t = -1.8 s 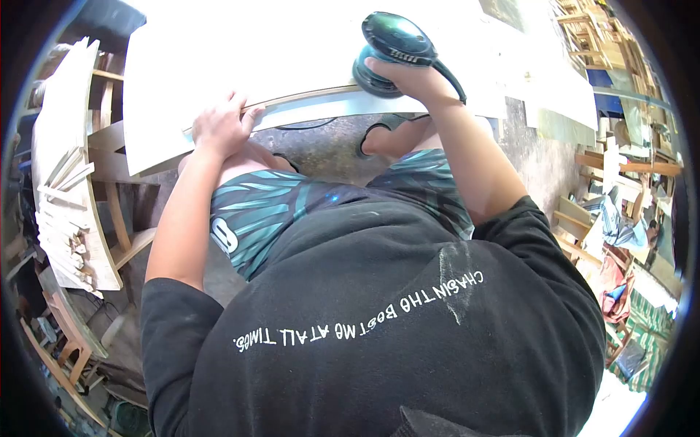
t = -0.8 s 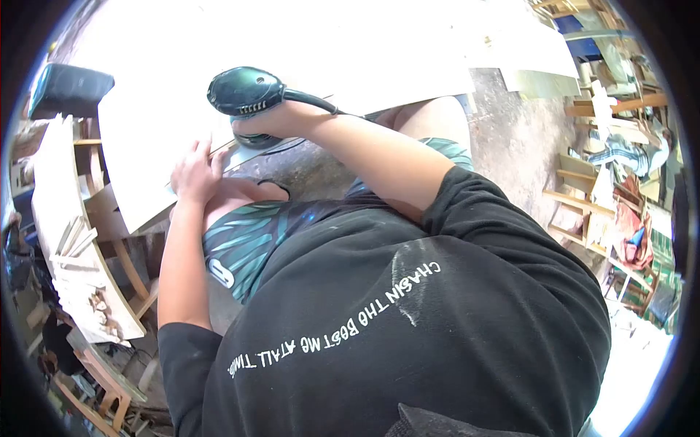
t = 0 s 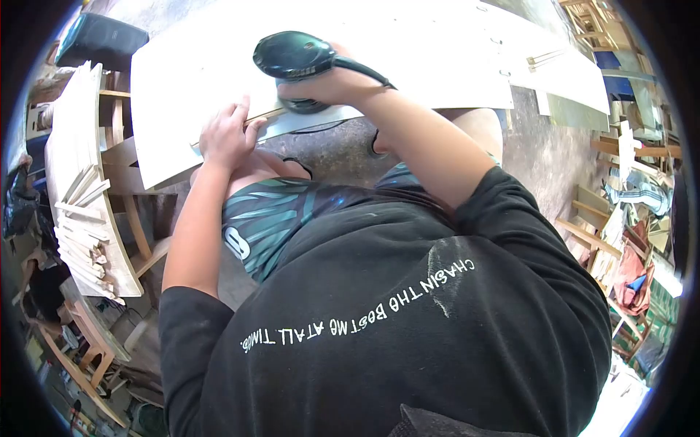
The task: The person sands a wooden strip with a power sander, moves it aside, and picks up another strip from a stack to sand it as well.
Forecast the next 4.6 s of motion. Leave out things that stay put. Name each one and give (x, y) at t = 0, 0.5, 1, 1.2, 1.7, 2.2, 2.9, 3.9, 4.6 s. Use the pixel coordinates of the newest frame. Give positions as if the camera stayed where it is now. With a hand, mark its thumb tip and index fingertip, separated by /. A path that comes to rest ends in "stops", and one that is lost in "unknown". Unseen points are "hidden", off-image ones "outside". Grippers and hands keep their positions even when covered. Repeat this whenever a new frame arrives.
teal and black power sander: (296, 66) (303, 65) (325, 64) (394, 56) (462, 72) (469, 69) (456, 71) (418, 49) (325, 65)
thin wooden strip: (269, 115) (271, 114) (271, 111) (288, 104) (309, 102) (289, 55) (299, 77) (305, 93) (285, 105)
left hand: (260, 119)/(247, 97) (261, 120)/(245, 110) (256, 121)/(242, 93) (260, 121)/(246, 93) (314, 105)/(314, 81) (257, 2)/outside (257, 108)/(249, 92) (263, 122)/(256, 97) (265, 122)/(258, 97)
right hand: (288, 86)/(287, 73) (282, 96)/(287, 75) (309, 82)/(310, 58) (375, 73)/(380, 49) (437, 72)/(448, 58) (447, 69)/(456, 56) (430, 70)/(439, 57) (390, 64)/(401, 50) (305, 93)/(307, 67)

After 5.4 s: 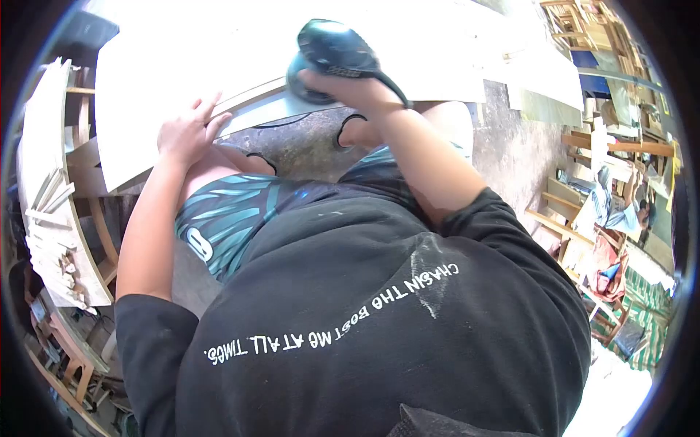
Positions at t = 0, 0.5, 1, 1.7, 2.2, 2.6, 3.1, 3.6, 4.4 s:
teal and black power sander: (331, 58) (262, 72) (358, 41) (342, 41) (274, 64) (342, 42) (256, 66) (360, 34) (348, 35)
thin wooden strip: (255, 93) (226, 105) (261, 92) (260, 89) (316, 68) (255, 91) (319, 67) (263, 91) (257, 92)
right hand: (300, 78)/(313, 58) (252, 91)/(257, 73) (332, 55)/(342, 40) (333, 61)/(343, 40) (270, 90)/(275, 69) (315, 59)/(329, 42) (251, 86)/(253, 60) (332, 47)/(342, 35) (321, 51)/(333, 36)

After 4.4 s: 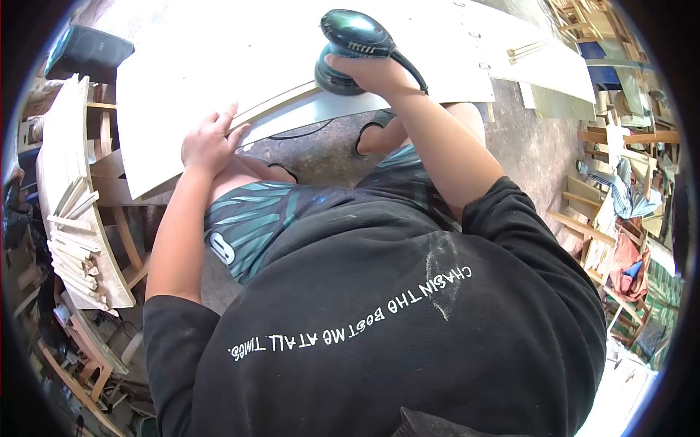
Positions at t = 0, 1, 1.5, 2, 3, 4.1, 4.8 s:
teal and black power sander: (353, 45) (267, 81) (401, 39) (387, 41) (383, 48) (339, 65) (386, 59)
thin wooden strip: (273, 104) (240, 118) (292, 93) (274, 101) (277, 115) (267, 118) (278, 119)
left hand: (247, 127)/(234, 103) (246, 126)/(228, 105) (245, 128)/(225, 107) (245, 147)/(214, 106) (237, 146)/(206, 105) stops
right hand: (329, 62)/(340, 46) (261, 101)/(263, 88) (380, 46)/(389, 37) (359, 54)/(371, 39) (347, 57)/(360, 52) (309, 87)/(323, 65) (350, 71)/(363, 58)

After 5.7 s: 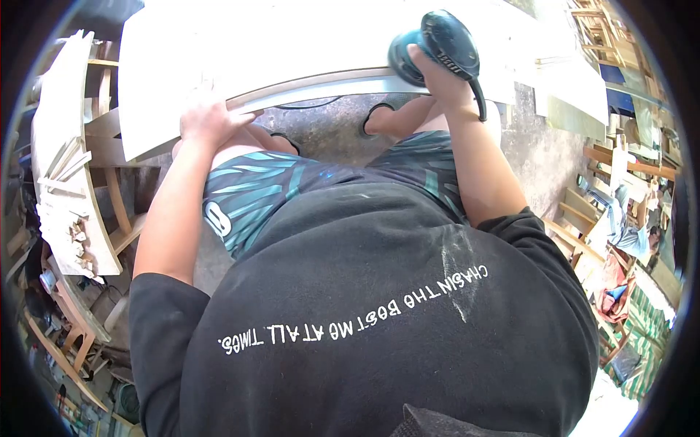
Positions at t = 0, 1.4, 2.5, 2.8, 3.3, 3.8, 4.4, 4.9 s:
teal and black power sander: (440, 49) (481, 51) (441, 24) (361, 19) (423, 17) (321, 17) (380, 9) outside
thin wooden strip: (303, 82) (225, 51) (305, 46) (297, 51) (308, 45) (271, 56) (300, 43) (302, 43)
left hand: (253, 109)/(221, 80) (226, 5)/outside (292, 80)/(257, 47) (290, 77)/(258, 46) (285, 73)/(262, 35) (271, 64)/(254, 37) (263, 59)/(252, 37) (264, 59)/(252, 39)
right hand: (406, 48)/(419, 38) (462, 38)/(473, 33) (411, 19)/(420, 18) (336, 29)/(351, 13) (392, 18)/(404, 10) (306, 29)/(318, 5) (356, 18)/(367, 6) (368, 3)/outside

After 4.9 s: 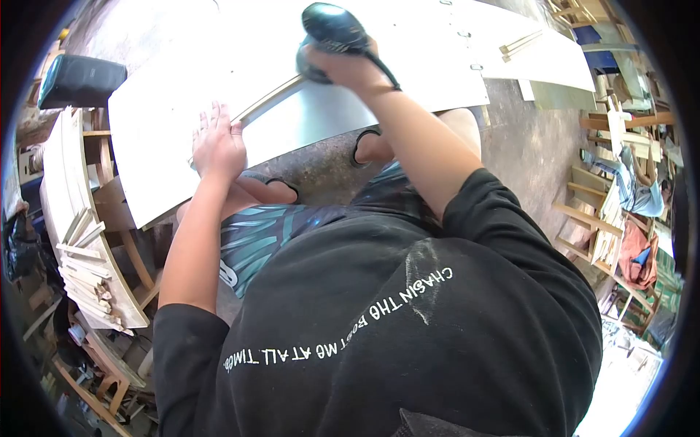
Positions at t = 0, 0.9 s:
teal and black power sander: (331, 37) (349, 25)
right hand: (309, 51)/(320, 36) (322, 35)/(336, 21)

